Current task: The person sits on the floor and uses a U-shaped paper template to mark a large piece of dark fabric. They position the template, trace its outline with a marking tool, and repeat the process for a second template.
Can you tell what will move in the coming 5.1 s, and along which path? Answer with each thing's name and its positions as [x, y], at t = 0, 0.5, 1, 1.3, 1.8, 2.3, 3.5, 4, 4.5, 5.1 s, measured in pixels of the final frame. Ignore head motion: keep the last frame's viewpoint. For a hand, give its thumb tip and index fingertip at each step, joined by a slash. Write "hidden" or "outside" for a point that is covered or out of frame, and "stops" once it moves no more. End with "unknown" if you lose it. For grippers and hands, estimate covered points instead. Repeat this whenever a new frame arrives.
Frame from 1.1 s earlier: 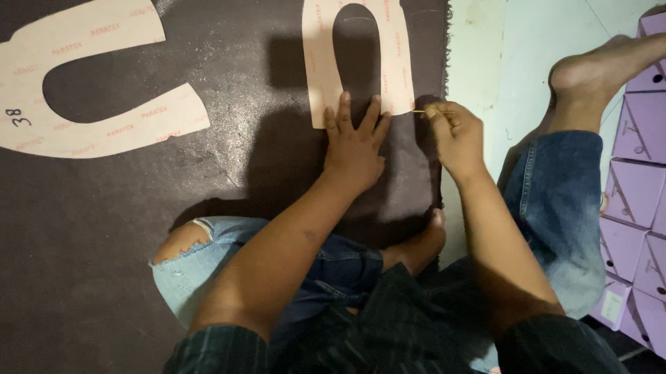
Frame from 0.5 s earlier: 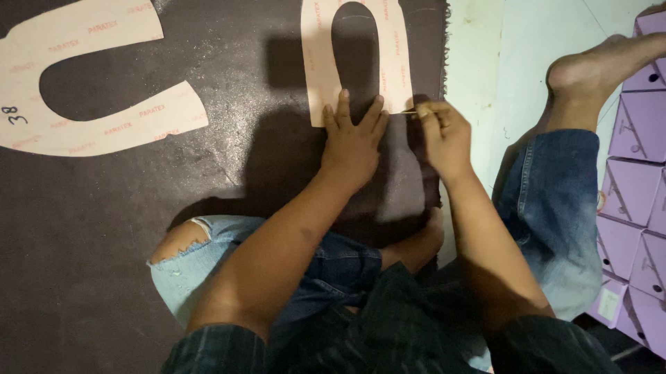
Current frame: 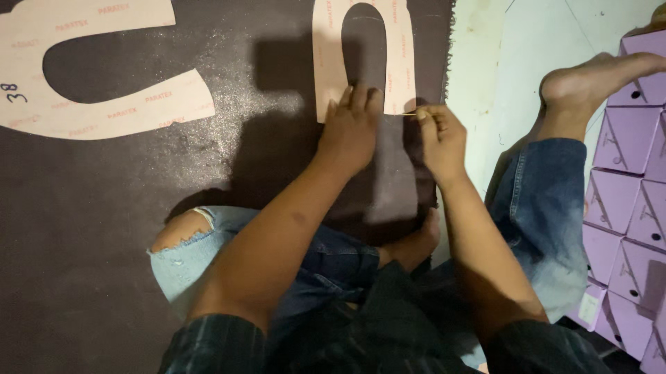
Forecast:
thin marking pen refill: [411, 114] [395, 114] [393, 99] [393, 113] [392, 82] [393, 41] outside outside [349, 5] [349, 37]
left hand: [367, 123]/[372, 90] [355, 112]/[351, 75] [354, 113]/[351, 86] [356, 100]/[346, 69] [345, 95]/[343, 84] [345, 100]/[344, 89] [344, 100]/[342, 85] [345, 101]/[343, 85] [345, 98]/[340, 84] [339, 100]/[339, 91]
right hand: [420, 114]/[416, 113] [407, 117]/[405, 114] [403, 101]/[402, 99] [405, 112]/[405, 111] [405, 71]/[404, 73] [408, 33]/[406, 34] outside outside outside [365, 36]/[360, 36]

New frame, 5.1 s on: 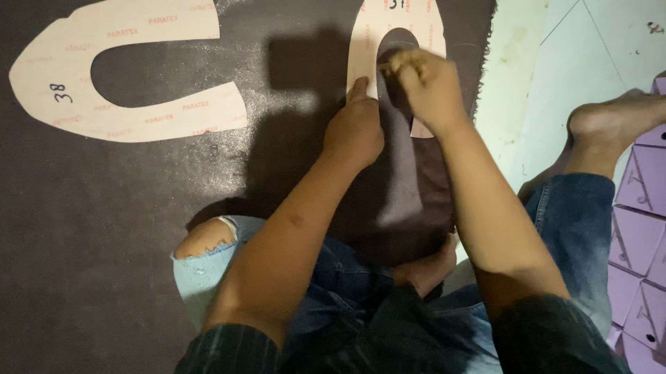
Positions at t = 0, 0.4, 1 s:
thin marking pen refill: [386, 66] [384, 65] [388, 109]
right hand: [403, 66]/[397, 66] [399, 73]/[395, 71] [402, 117]/[400, 116]

